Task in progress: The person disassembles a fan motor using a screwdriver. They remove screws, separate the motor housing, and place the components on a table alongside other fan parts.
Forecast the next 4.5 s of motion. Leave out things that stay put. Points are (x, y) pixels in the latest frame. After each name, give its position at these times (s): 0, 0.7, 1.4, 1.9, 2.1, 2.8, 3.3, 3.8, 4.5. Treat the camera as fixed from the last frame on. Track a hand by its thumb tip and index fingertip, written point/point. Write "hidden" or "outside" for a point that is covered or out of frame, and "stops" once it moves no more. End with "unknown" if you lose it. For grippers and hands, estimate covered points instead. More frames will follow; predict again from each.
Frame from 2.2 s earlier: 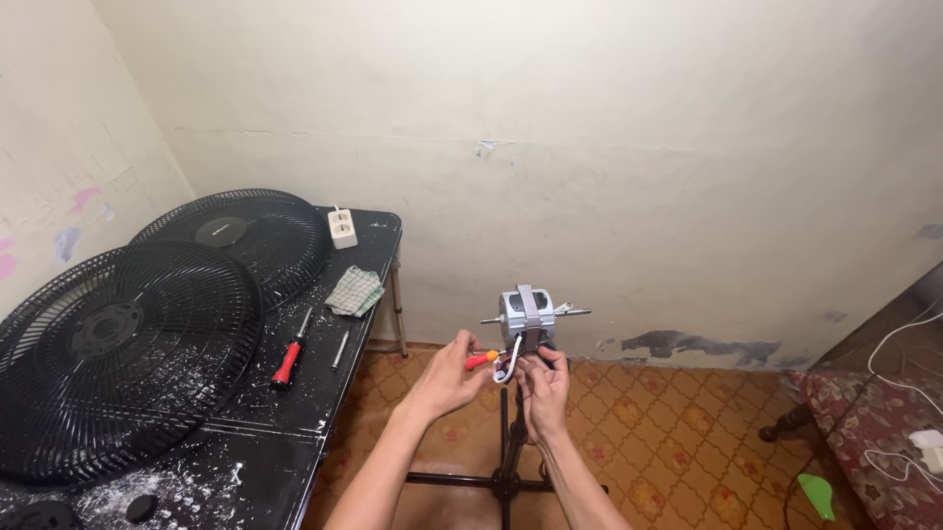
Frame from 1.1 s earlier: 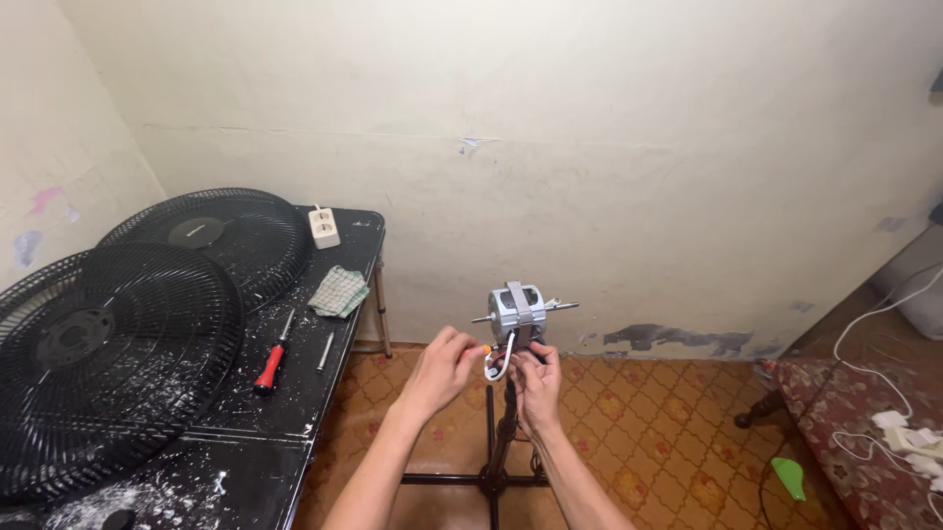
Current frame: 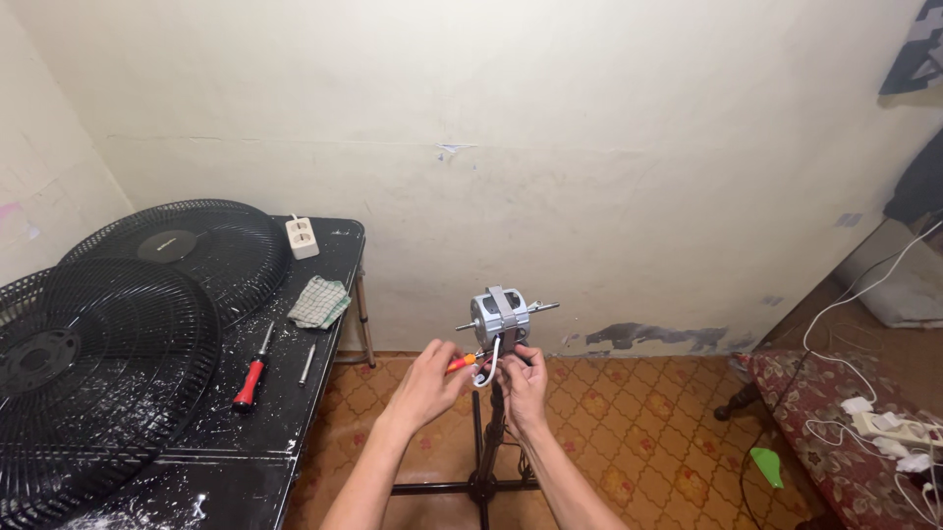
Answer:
small orange and red screwdriver: (466, 361) (466, 358) (467, 359) (397, 364) (330, 364) (271, 372) (272, 372) (272, 384) (272, 384)
left hand: (467, 370)/(456, 361) (460, 358)/(457, 356) (466, 363)/(458, 359) (394, 372)/(392, 361) (333, 373)/(326, 358) (276, 380)/(264, 379) (279, 373)/(262, 369) (473, 364)/(474, 358) (489, 354)/(488, 348)

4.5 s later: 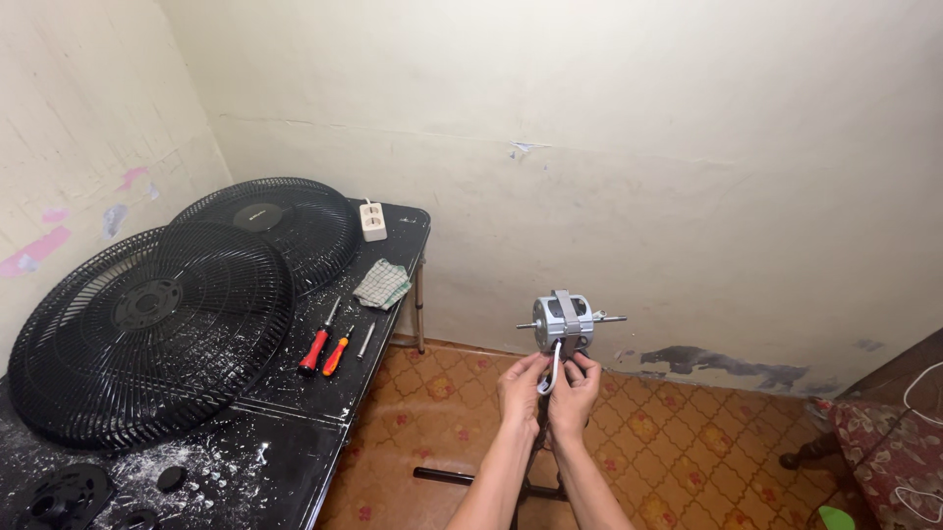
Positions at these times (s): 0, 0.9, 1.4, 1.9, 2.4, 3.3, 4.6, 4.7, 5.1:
small silver bolt: hidden hidden hidden hidden hidden (578, 408) (579, 382) (577, 381) (571, 378)
left hand: (544, 357)/(543, 352) (553, 358)/(556, 353) (550, 354)/(555, 352) (539, 359)/(545, 359) (511, 362)/(522, 368) (568, 368)/(582, 368) (525, 336)/(588, 313) (523, 335)/(587, 313) (516, 332)/(583, 311)
right hand: (556, 360)/(574, 354) (583, 361)/(575, 357) (575, 361)/(573, 355) (584, 363)/(580, 359) (606, 372)/(600, 364) (588, 396)/(589, 374) (626, 410)/(622, 390) (627, 409)/(620, 383) (637, 412)/(614, 387)

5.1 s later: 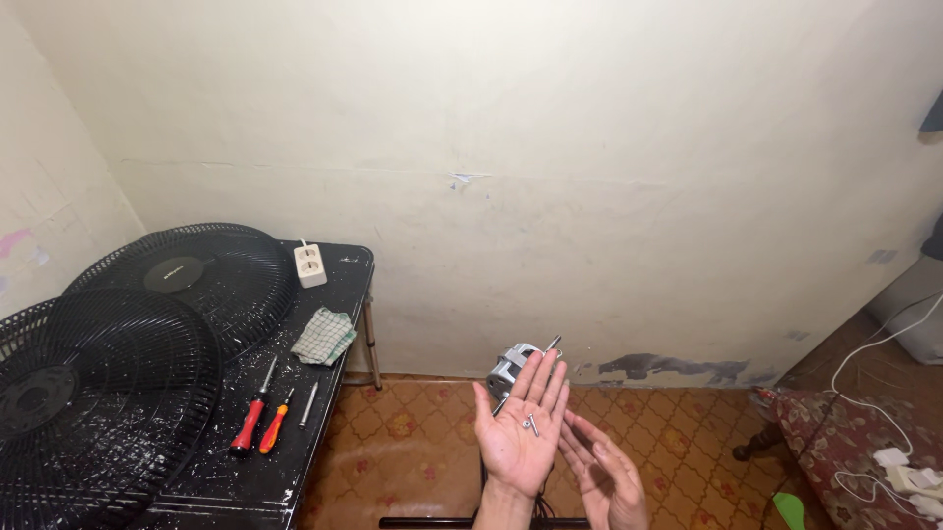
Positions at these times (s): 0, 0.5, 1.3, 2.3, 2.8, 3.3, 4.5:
small silver bolt: (533, 425) (532, 434) hidden hidden hidden (560, 472) hidden
small silver nut: (526, 424) (524, 432) hidden (565, 469) (566, 475) hidden hidden
left hand: (472, 381)/(539, 352) (475, 387)/(540, 361) (524, 420)/(581, 404) (525, 421)/(579, 406) (524, 427)/(584, 412) (507, 448)/(575, 409) (533, 431)/(565, 416)
right hand: (602, 445)/(577, 420) (576, 445)/(564, 425) (586, 503)/(562, 471) (596, 490)/(591, 468) (585, 500)/(576, 475) (571, 489)/(571, 472) (556, 467)/(560, 448)

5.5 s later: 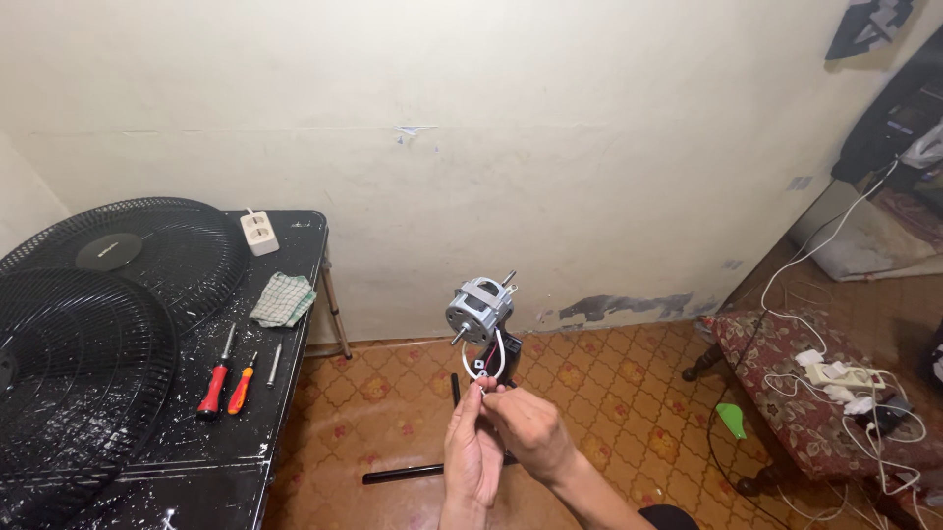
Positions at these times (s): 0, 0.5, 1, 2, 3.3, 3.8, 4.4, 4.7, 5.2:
small silver bolt: (483, 390) (463, 395) (448, 384) (376, 451) (231, 468) (192, 499) (191, 503) stops
left hand: (468, 391)/(487, 384) (445, 394)/(468, 380) (435, 383)/(454, 364) (279, 395)/(354, 322) (222, 499)/(211, 492) outside/(165, 521) outside/(170, 514) stops
right hand: (485, 412)/(488, 403) (464, 407)/(468, 398) (459, 396)/(458, 382) (387, 449)/(387, 436) (247, 464)/(245, 464) (212, 493)/(206, 480) (210, 494)/(209, 486) stops

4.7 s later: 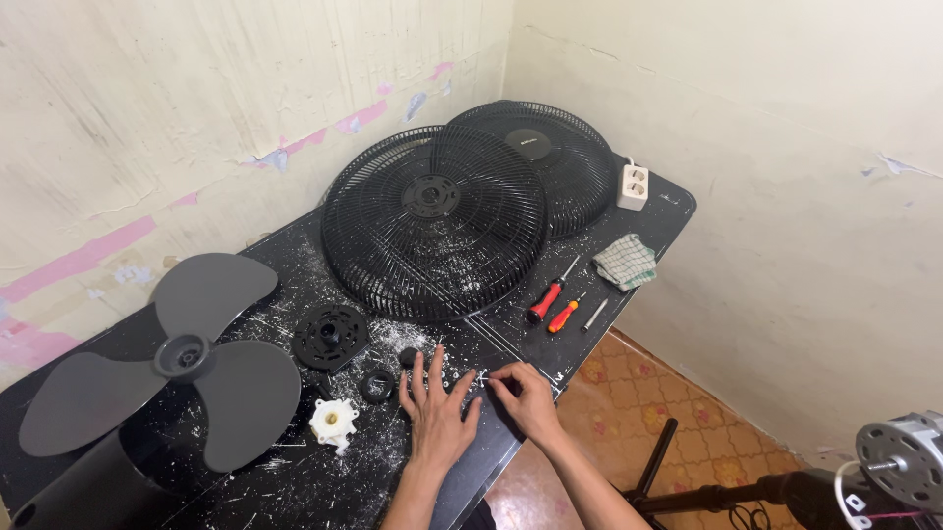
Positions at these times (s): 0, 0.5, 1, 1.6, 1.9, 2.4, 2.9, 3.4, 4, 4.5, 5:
silver metal screwdriver bit: (594, 315) (594, 315) (594, 315) (594, 315) (594, 315) (594, 315) (592, 314) (723, 359) (924, 495) (934, 503) (709, 373)
left hand: (477, 402)/(471, 376) (478, 403)/(470, 375) (478, 402)/(470, 376) (492, 400)/(485, 396) (539, 397)/(537, 389) (587, 339)/(575, 324) (580, 321)/(568, 317) (681, 365)/(696, 351) (842, 481)/(875, 469) (845, 486)/(870, 470) (671, 374)/(671, 360)
right hand: (493, 383)/(496, 377) (492, 384)/(494, 376) (516, 377)/(516, 373) (630, 417)/(634, 411) (736, 470)/(740, 464) outside outside/(929, 430) (889, 485)/(942, 443) (901, 480)/(942, 444) stops

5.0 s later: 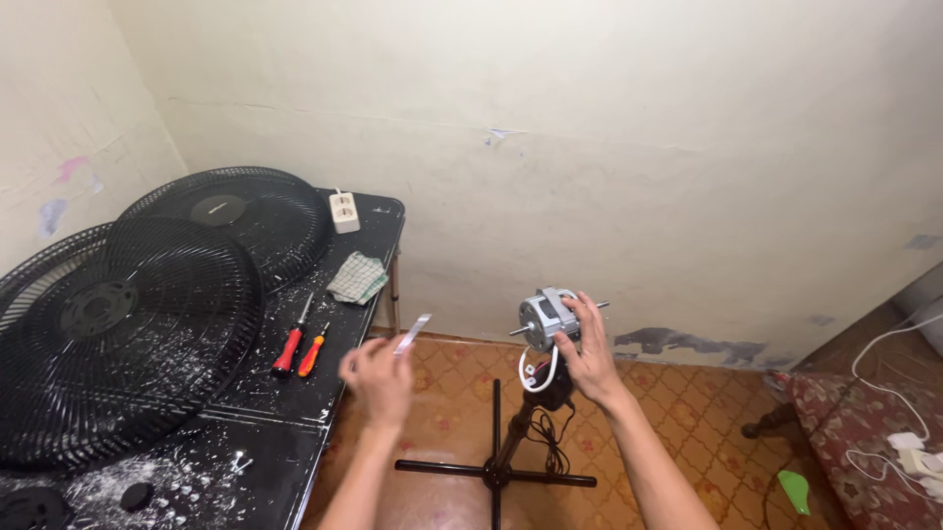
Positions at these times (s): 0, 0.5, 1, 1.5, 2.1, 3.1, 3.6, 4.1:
small orange and red screwdriver: (312, 353) (312, 353) (312, 353) (315, 346) (418, 308) hidden hidden (532, 340)
silver metal screwdriver bit: (413, 334) (326, 348) (332, 351) stops
left hand: (408, 348)/(404, 337) (328, 356)/(320, 356) (338, 360)/(325, 356) (316, 357)/(305, 356) (419, 315)/(416, 297) (531, 365)/(550, 331) (533, 361)/(542, 326) (535, 350)/(527, 337)

